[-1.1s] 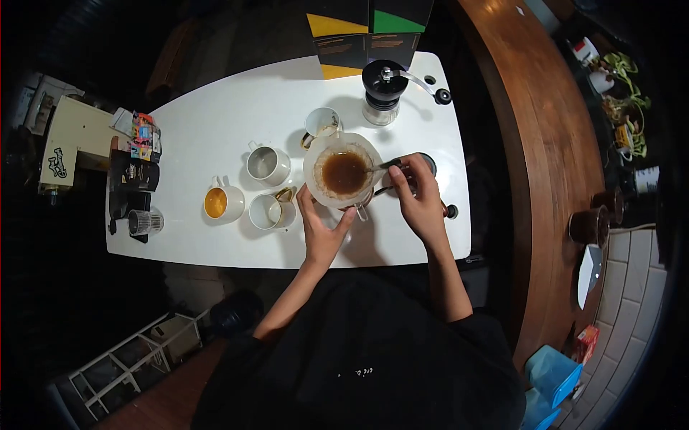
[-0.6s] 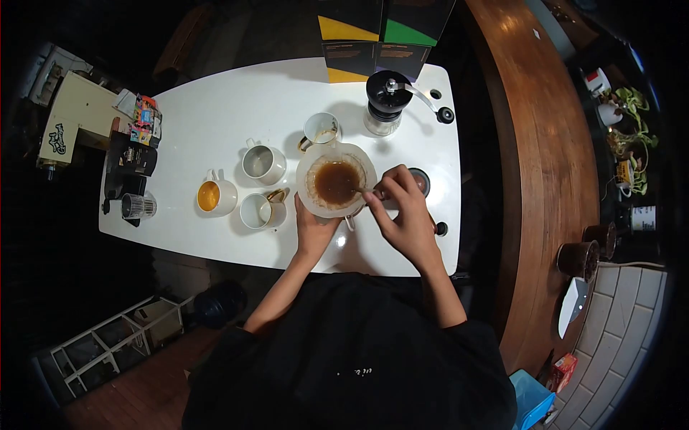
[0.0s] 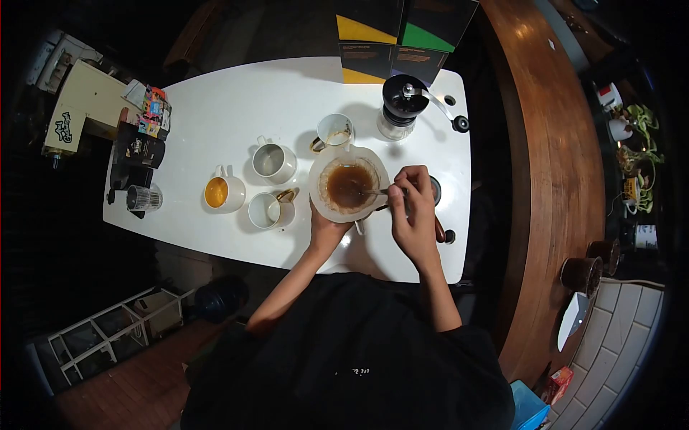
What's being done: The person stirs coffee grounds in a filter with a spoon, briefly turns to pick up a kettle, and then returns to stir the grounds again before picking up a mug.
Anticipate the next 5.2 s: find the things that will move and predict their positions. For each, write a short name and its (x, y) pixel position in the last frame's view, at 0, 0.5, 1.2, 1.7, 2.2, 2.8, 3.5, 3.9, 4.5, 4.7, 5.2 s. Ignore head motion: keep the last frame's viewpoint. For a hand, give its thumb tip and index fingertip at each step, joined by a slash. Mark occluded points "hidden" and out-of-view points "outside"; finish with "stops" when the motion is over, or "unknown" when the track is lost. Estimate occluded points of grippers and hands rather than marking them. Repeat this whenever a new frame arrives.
left hand: (356, 217)/(343, 189) (357, 219)/(346, 195) (362, 221)/(342, 186) (355, 218)/(345, 192) (357, 220)/(345, 194) (359, 216)/(345, 188) (357, 219)/(345, 190) (360, 216)/(342, 183) (358, 218)/(335, 184) (355, 221)/(337, 183) (285, 203)/(277, 185)
right hand: (390, 187)/(390, 191) (403, 181)/(396, 192) (382, 204)/(385, 198) (383, 196)/(386, 197) (401, 187)/(393, 198) (386, 211)/(392, 207) (401, 187)/(400, 195) (389, 204)/(399, 202) (374, 206)/(387, 204) (377, 204)/(390, 205) (437, 206)/(425, 202)

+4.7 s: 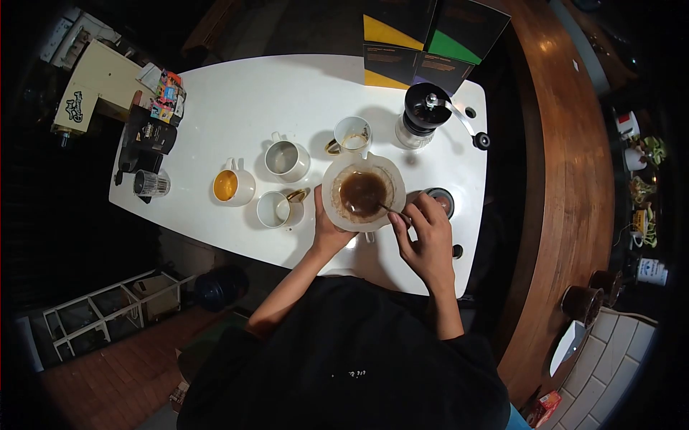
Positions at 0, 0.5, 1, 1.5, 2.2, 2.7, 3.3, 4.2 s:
white mug with gold handle: (352, 134) (352, 134) (352, 134) (352, 133) (281, 108) (202, 269) (195, 356) outside
left hand: (364, 227)/(350, 187) (296, 206)/(289, 187) (341, 135)/(333, 138) (339, 135)/(336, 150) (250, 110)/(259, 130) (174, 278)/(195, 277) (188, 369)/(197, 362) outside
right hand: (389, 216)/(403, 218) (452, 228)/(439, 219) (467, 238)/(450, 225) (457, 243)/(442, 232) (463, 325)/(452, 289) (304, 338)/(316, 316) (218, 360)/(182, 338) (228, 427)/outside

